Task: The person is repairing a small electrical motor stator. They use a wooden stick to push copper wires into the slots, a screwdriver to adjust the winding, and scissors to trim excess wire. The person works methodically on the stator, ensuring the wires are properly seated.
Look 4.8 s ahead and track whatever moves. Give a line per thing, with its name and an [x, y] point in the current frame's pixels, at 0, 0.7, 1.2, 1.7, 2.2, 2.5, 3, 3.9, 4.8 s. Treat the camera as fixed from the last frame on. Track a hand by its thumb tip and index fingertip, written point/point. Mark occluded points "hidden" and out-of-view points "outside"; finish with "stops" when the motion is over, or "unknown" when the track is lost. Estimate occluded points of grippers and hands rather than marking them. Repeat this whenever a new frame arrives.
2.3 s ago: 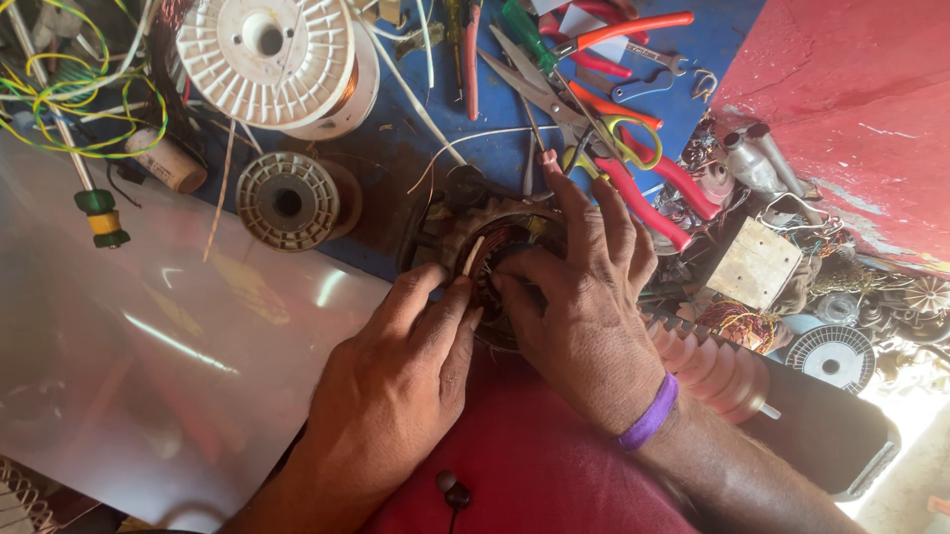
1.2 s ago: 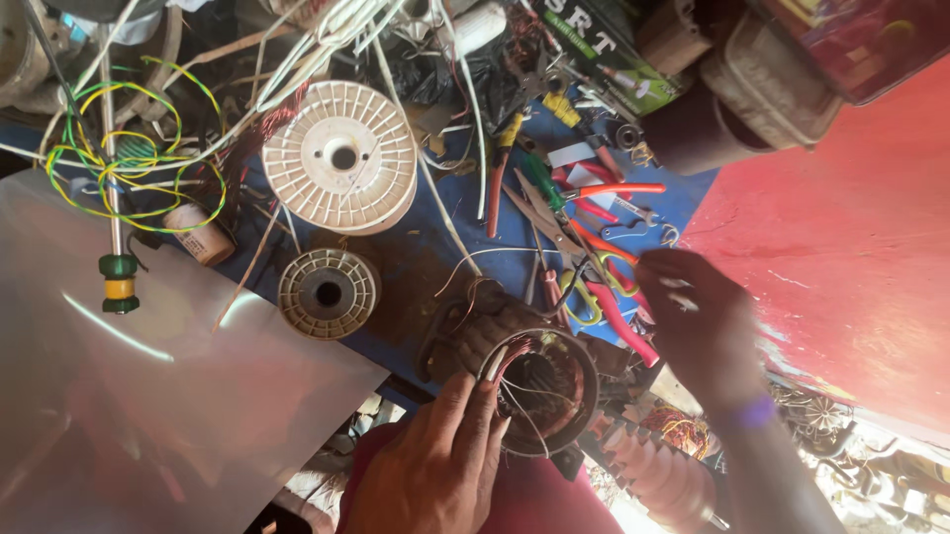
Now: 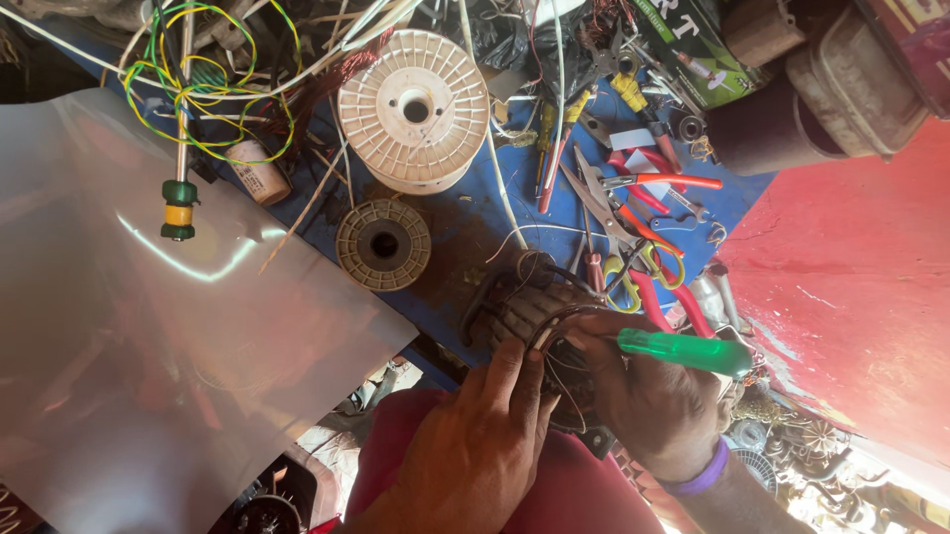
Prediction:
green-handled screwdriver: [631, 341] [640, 284] [609, 244] [610, 232] [673, 211] [679, 189] [612, 185] stops
motor stator with copper windings: [557, 356] [561, 340] [559, 336] [569, 341] [585, 356] [588, 355] [584, 348] [562, 350] [575, 351]
white binding string: [561, 383] [561, 383] [561, 383] [561, 383] [561, 383] [561, 383] [561, 383] [546, 377] [542, 347]
left hand: [552, 411]/[528, 353] [549, 400]/[534, 339] [535, 420]/[539, 370] [514, 364]/[516, 322] [512, 355]/[521, 338] [514, 346]/[512, 323] [547, 340]/[539, 328] [540, 309]/[525, 308] [535, 325]/[546, 318]
right hand: [582, 334]/[596, 319] [589, 303]/[596, 294] [576, 276]/[575, 267] [581, 263]/[575, 254] [653, 242]/[639, 222] [691, 237]/[686, 228] [587, 348]/[596, 336] [545, 343]/[544, 325] [555, 318]/[548, 313]

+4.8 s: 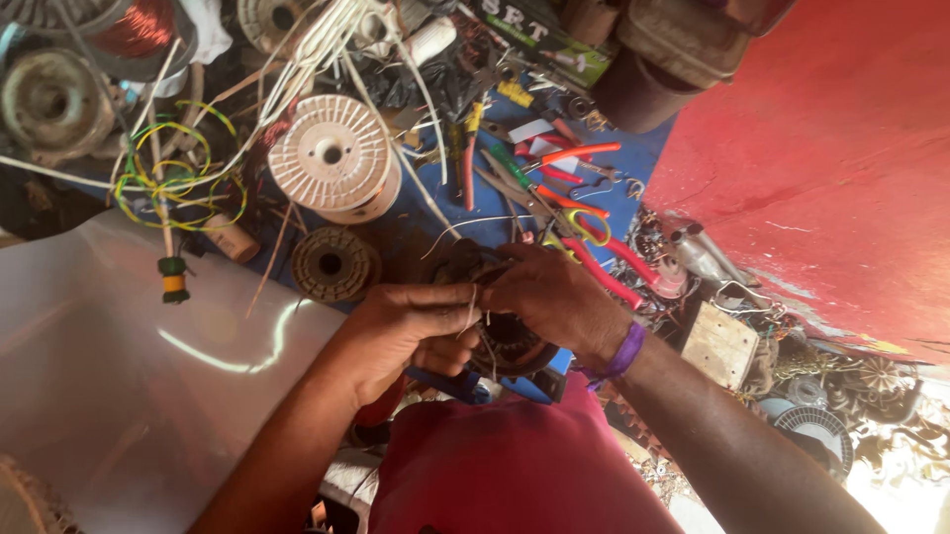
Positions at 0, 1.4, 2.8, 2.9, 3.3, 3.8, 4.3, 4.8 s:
white binding string: [482, 329] [482, 312] [483, 316] [476, 315] [478, 337] [472, 364] [466, 367] [483, 337]
left hand: [462, 309]/[479, 303] [448, 316]/[444, 327] [449, 312]/[438, 308] [438, 298]/[431, 291] [446, 373]/[440, 385] [471, 364]/[479, 376] [442, 332]/[452, 362] [475, 329]/[470, 326]
right hand: [495, 304]/[490, 302] [506, 316]/[512, 307] [503, 317]/[507, 298] [520, 322]/[521, 302] [517, 361]/[514, 337] [496, 443]/[494, 425] [489, 342]/[474, 353] [499, 312]/[492, 308]

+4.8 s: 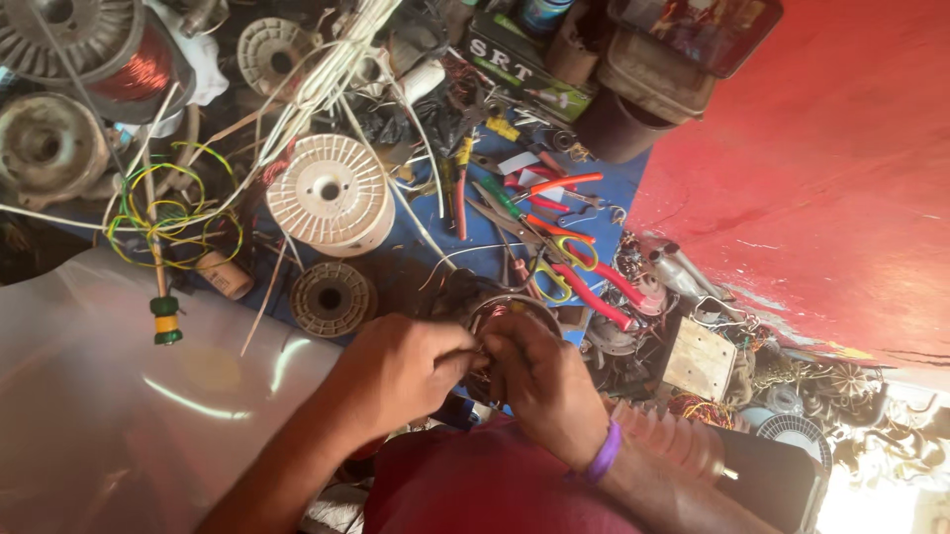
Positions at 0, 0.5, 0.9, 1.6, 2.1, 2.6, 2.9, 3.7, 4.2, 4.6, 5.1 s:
motor stator with copper windings: [508, 326] [508, 326] [508, 326] [508, 326] [508, 326] [508, 326] [508, 326] [508, 326] [476, 343] [512, 341] [525, 341]
white binding string: [479, 366] [468, 372] [471, 373] [462, 376] [465, 374] [465, 375] [466, 374] [462, 372] hidden hidden hidden
left hand: [471, 360]/[465, 356] [454, 335]/[461, 341] [451, 349]/[457, 334] [458, 352]/[465, 354] [453, 342]/[412, 357] [438, 365]/[438, 352] [440, 362]/[431, 357] [445, 340]/[412, 363] [439, 308]/[431, 308] [460, 288]/[449, 277] [461, 292]/[448, 298]
right hand: [494, 342]/[487, 337] [488, 339]/[486, 321] [480, 321]/[467, 316] [487, 366]/[474, 351] [487, 349]/[482, 351] [490, 348]/[486, 357] [493, 348]/[487, 356] [493, 355]/[483, 360] [468, 359]/[467, 354] [487, 369]/[491, 363] [507, 364]/[505, 362]

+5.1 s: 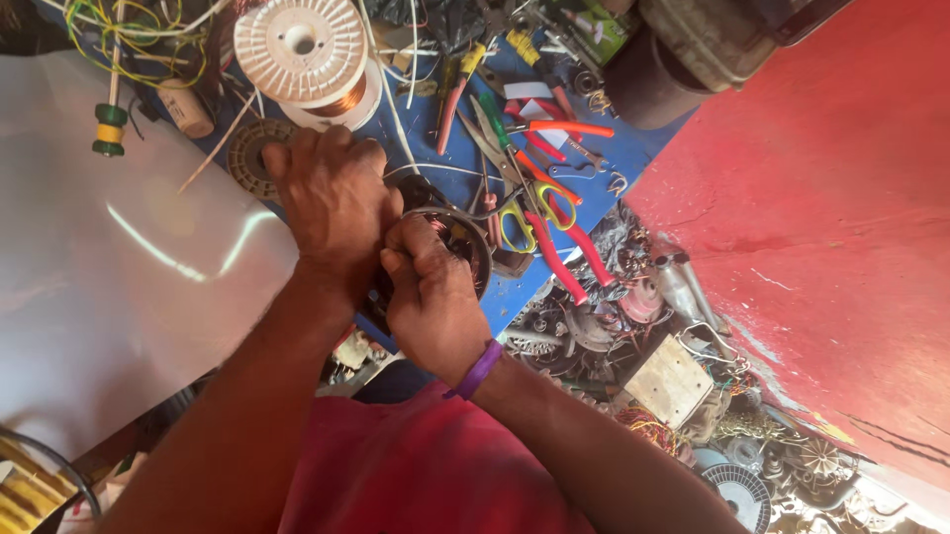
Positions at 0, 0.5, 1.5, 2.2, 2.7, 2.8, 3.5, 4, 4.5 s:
motor stator with copper windings: [439, 255] [438, 260] [420, 268] stops
white binding string: hidden hidden [362, 290] [359, 276] [349, 276] [349, 275] [341, 267] [346, 287] [353, 275]
left hand: [389, 180]/[370, 178] [393, 175]/[379, 174] [352, 238]/[339, 241] [342, 223]/[358, 243] [342, 221]/[356, 253] [338, 228]/[352, 247] [325, 216]/[266, 241] [351, 265]/[315, 264] [328, 247]/[307, 247]
right hand: [391, 255]/[388, 252] [407, 244]/[394, 222] [364, 214]/[370, 227] [351, 251]/[356, 235] [357, 242]/[357, 224] [368, 236]/[368, 223] [361, 237]/[374, 255] [329, 240]/[335, 224] [505, 218]/[531, 176]

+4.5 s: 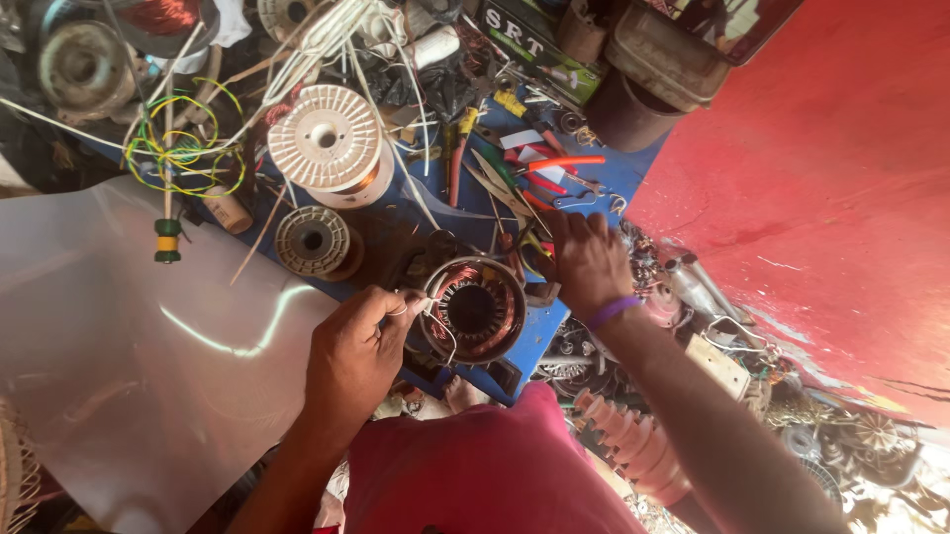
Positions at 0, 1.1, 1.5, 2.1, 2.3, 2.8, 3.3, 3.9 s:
yellow-handled scissors: [525, 214] [536, 392] [494, 365] [452, 326] [451, 329] [440, 354] [608, 292] [556, 306]
white binding string: [441, 323] [436, 309] [434, 293] [452, 308] [452, 307] [457, 318] hidden hidden
left hand: [414, 305]/[398, 308] [401, 280]/[392, 289] [420, 283]/[401, 299] [412, 281]/[392, 304] [412, 280]/[390, 303] [389, 305]/[374, 313] [466, 340]/[461, 320] [457, 333]/[443, 315]
right hand: [538, 254]/[553, 215] [581, 417]/[535, 424] [534, 364]/[477, 383] [509, 314]/[409, 325] [503, 318]/[414, 328] [455, 376]/[426, 404] [609, 362]/[621, 302] [596, 338]/[579, 308]

